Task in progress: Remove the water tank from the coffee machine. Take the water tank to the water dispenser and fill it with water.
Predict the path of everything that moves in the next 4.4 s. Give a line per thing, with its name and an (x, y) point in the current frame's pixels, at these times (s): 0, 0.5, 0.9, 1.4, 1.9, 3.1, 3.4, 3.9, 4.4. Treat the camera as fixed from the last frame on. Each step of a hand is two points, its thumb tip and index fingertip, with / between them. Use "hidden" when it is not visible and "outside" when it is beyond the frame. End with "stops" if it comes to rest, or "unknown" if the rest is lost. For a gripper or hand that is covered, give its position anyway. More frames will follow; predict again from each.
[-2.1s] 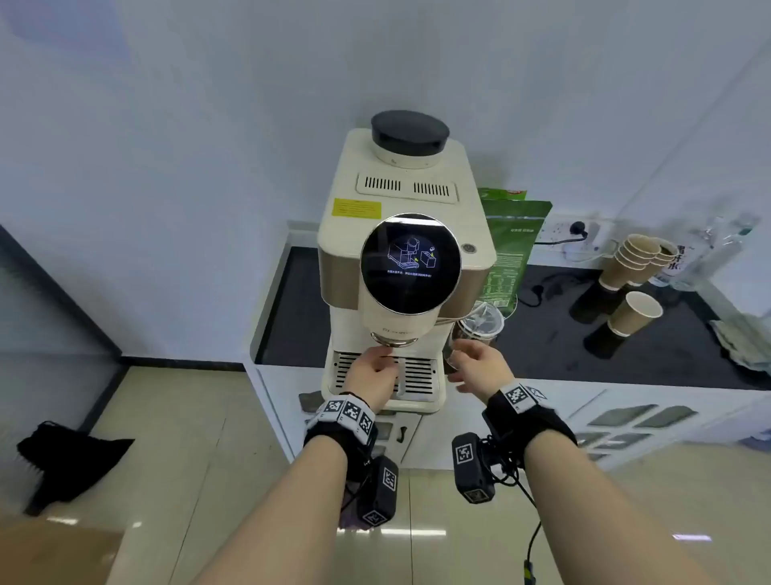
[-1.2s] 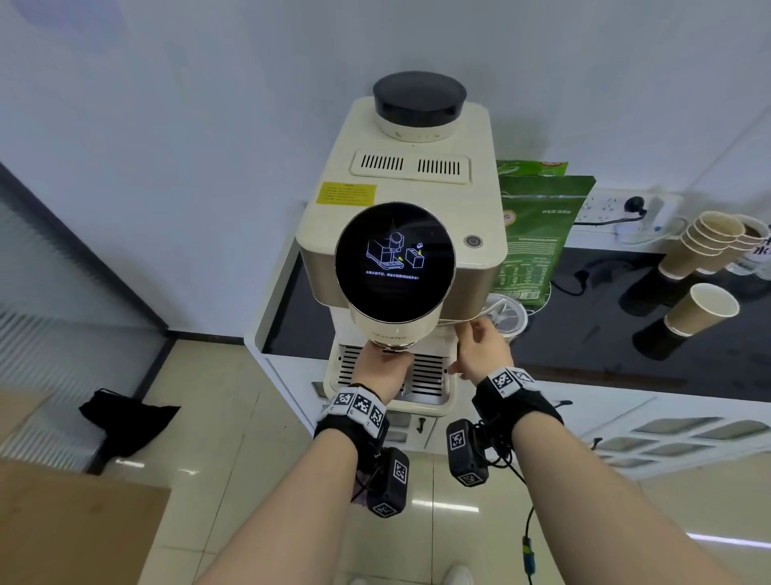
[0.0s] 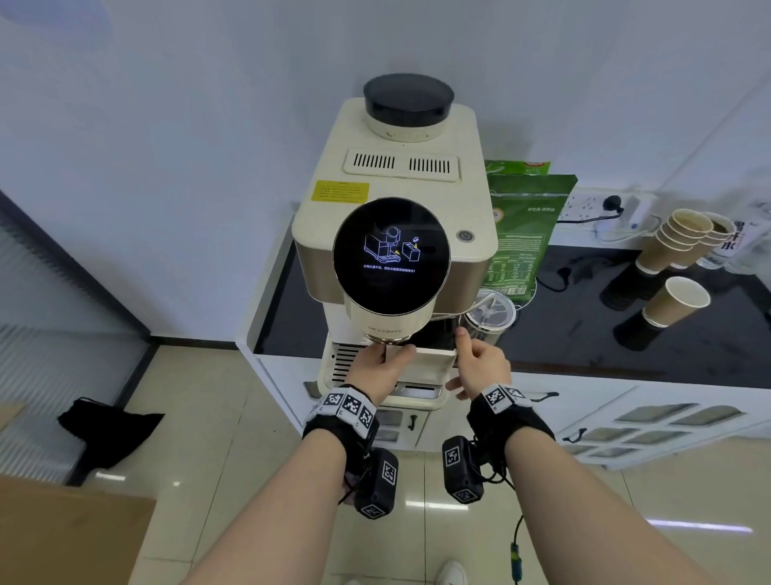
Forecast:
smoky transparent water tank with cream front: (419, 359) (357, 368) (335, 356) (474, 296) (653, 264) (686, 269) (693, 252) (668, 244) (656, 261)
dark plastic tank lid: (424, 337) (360, 347) (345, 332) (483, 269) (638, 239) (687, 263) (690, 249) (661, 241) (652, 256)
left hand: (416, 343)/(406, 346) (334, 366)/(323, 373) (304, 363)/(308, 361) (429, 296)/(412, 311) (602, 257)/(627, 281) (620, 238)/(613, 272) (625, 229)/(625, 260) (617, 228)/(613, 258) (615, 237)/(601, 264)
right hand: (459, 327)/(454, 363) (387, 344)/(381, 378) (362, 343)/(362, 384) (501, 299)/(488, 348) (668, 280)/(654, 330) outside (747, 230)/outside (673, 228)/(723, 218) (677, 239)/(667, 236)

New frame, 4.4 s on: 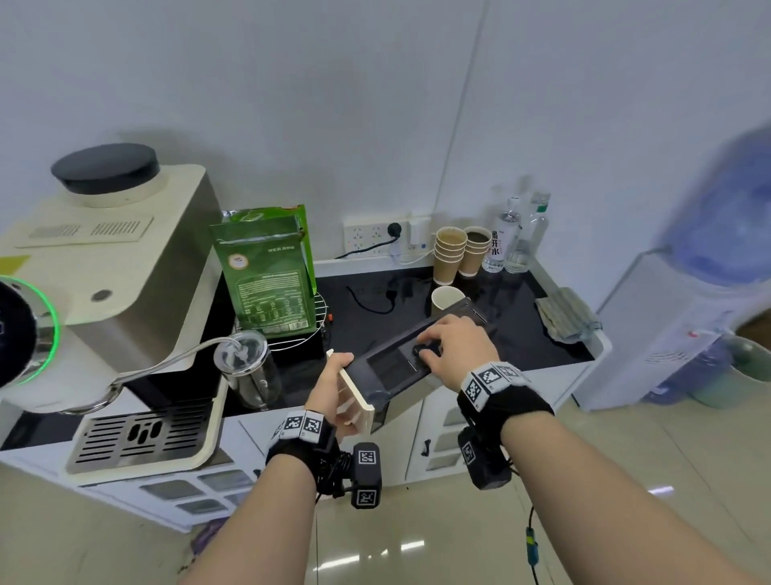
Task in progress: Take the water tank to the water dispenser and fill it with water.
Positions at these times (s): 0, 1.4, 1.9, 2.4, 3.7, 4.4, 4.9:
smoky transparent water tank with cream front: (407, 374) (446, 464) (484, 526) outside outside outside outside
dark plastic tank lid: (416, 355) (467, 376) (540, 429) (736, 538) outside stops
left hand: (356, 357)/(361, 379) (385, 419)/(381, 444) (425, 461)/(418, 468) (622, 537)/(572, 516) outside outside outside
right hand: (420, 347)/(416, 340) (483, 375)/(475, 366) (564, 444)/(546, 425) outside/(746, 536) outside outside outside

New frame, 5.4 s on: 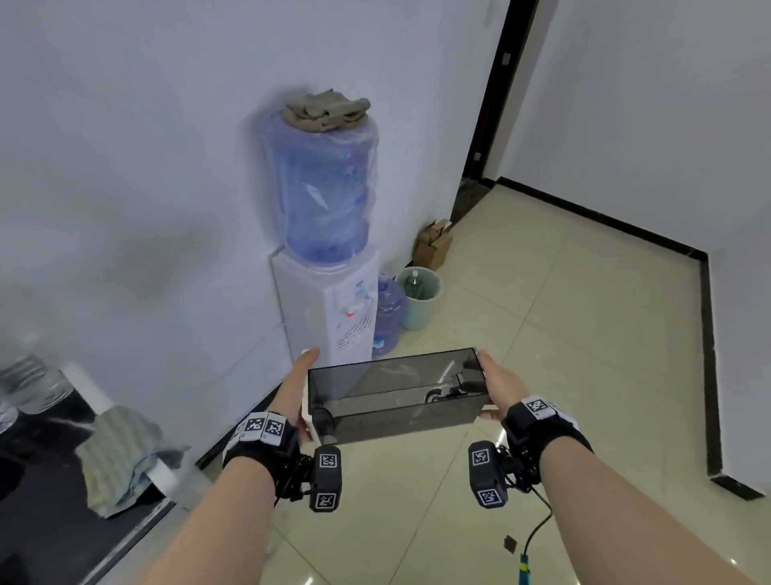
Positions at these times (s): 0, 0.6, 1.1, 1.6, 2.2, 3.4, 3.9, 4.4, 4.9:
smoky transparent water tank with cream front: (398, 396) (379, 367) (394, 312) (387, 294) (394, 271) (393, 294) (386, 318) (386, 319) (385, 329)
white lever of the blue tap: hidden hidden hidden (399, 265) (399, 265) (399, 265) (399, 265) (459, 255) (456, 273)
left hand: (321, 348)/(342, 373) (324, 337)/(334, 350) (351, 284)/(355, 290) (348, 265)/(351, 276) (347, 238)/(351, 254) (331, 269)/(343, 273) (336, 293)/(351, 294) (340, 288)/(354, 286) (338, 296)/(350, 294)
right hand: (476, 353)/(461, 372) (437, 336)/(425, 349) (444, 292)/(437, 303) (436, 285)/(429, 290) (451, 264)/(442, 264) (469, 300)/(466, 279) (447, 312)/(448, 298) (424, 302)/(442, 290) (425, 314)/(436, 307)

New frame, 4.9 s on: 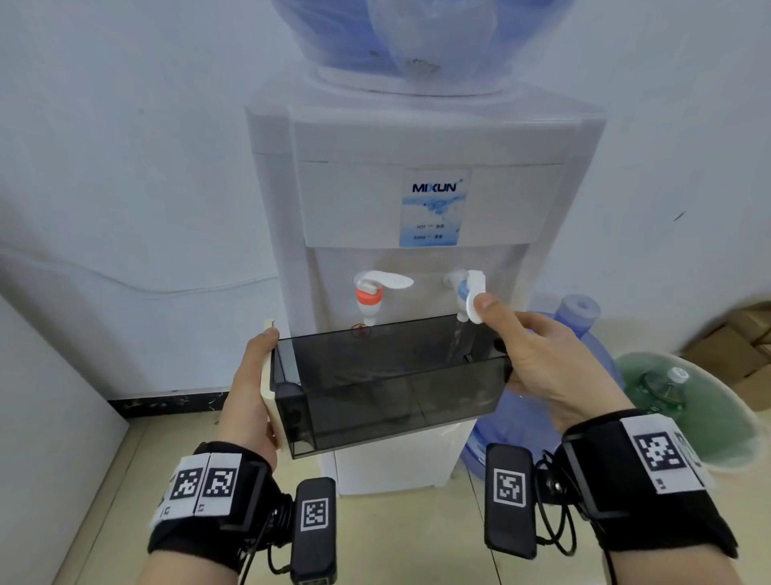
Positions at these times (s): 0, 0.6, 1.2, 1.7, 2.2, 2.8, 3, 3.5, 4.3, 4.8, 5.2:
smoky transparent water tank with cream front: (388, 382) (386, 367) (367, 342) (370, 346) (354, 322) (351, 320) (351, 327) (352, 341) (349, 338) (349, 338) (348, 326)
white lever of the blue tap: (476, 296) (481, 275) (460, 249) (461, 251) (442, 222) (441, 217) (441, 225) (444, 237) (441, 231) (437, 229) (436, 218)
left hand: (278, 326)/(304, 339) (281, 306)/(305, 312) (244, 287)/(283, 294) (267, 310)/(291, 318) (248, 287)/(269, 289) (248, 287)/(266, 288) (244, 293)/(265, 294) (246, 305)/(269, 307) (241, 305)/(263, 309) (242, 306)/(264, 312) (242, 294)/(263, 298)
right hand: (481, 295)/(479, 319) (486, 294)/(486, 311) (463, 268)/(473, 304) (466, 274)/(479, 302) (443, 244)/(465, 282) (442, 237)/(466, 274) (442, 248)/(466, 282) (447, 262)/(467, 294) (441, 257)/(464, 287) (439, 256)/(464, 286) (439, 243)/(463, 274)

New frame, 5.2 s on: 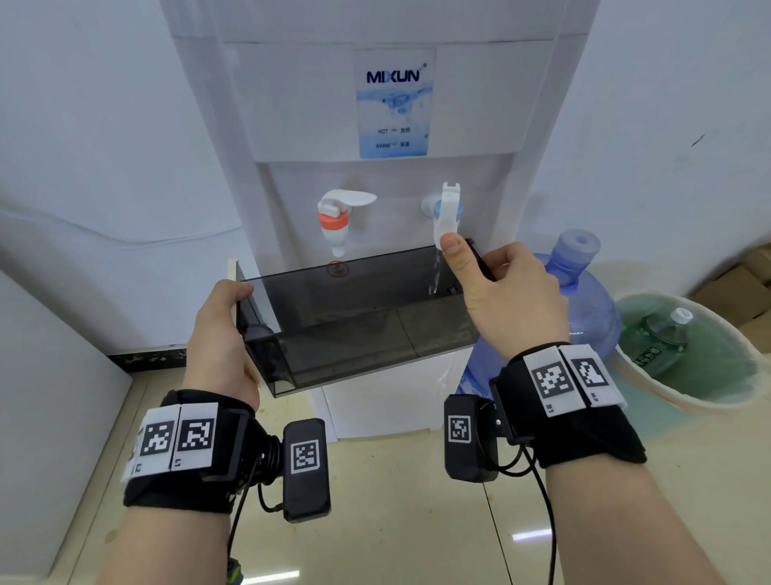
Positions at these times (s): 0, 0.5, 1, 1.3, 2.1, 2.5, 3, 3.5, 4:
smoky transparent water tank with cream front: (358, 317) (359, 315) (368, 311) (360, 315) (362, 324) (367, 326) (371, 331) (379, 324) (377, 325)
white lever of the blue tap: (447, 213) (450, 211) (464, 213) (452, 216) (453, 225) (455, 227) (456, 230) (470, 223) (468, 223)
left hand: (253, 284)/(274, 289) (253, 281)/(276, 285) (264, 273)/(285, 278) (257, 280)/(274, 285) (258, 290)/(279, 293) (263, 293)/(283, 297) (264, 300)/(284, 304) (273, 291)/(290, 293) (268, 290)/(289, 294)
right hand: (451, 233)/(475, 267) (450, 232)/(475, 267) (464, 232)/(485, 267) (453, 237)/(476, 271) (449, 249)/(477, 281) (451, 255)/(482, 285) (451, 258)/(484, 286) (463, 251)/(493, 280) (462, 251)/(493, 279)

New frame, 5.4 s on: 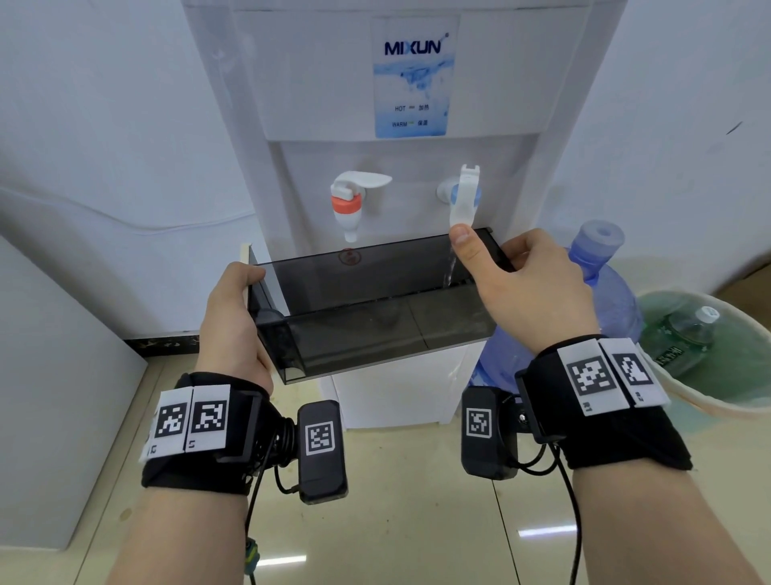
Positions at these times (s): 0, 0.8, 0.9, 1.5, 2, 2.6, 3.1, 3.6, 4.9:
smoky transparent water tank with cream front: (372, 304) (374, 304) (373, 304) (379, 300) (376, 298) (377, 298) (380, 298) (386, 300) (392, 294)
white lever of the blue tap: (465, 197) (466, 195) (465, 195) (473, 191) (473, 190) (474, 191) (477, 190) (484, 193) (488, 184)
left hand: (264, 270)/(288, 274) (265, 270)/(293, 279) (265, 271)/(291, 279) (272, 266)/(297, 276) (270, 263)/(294, 270) (271, 262)/(292, 267) (274, 263)/(301, 271) (280, 264)/(307, 270) (286, 261)/(313, 267)
right hand: (460, 224)/(494, 255) (459, 225)/(495, 254) (458, 226)/(495, 254) (467, 220)/(501, 249) (466, 220)/(501, 249) (468, 220)/(502, 251) (471, 219)/(504, 250) (477, 223)/(510, 252) (481, 215)/(516, 244)

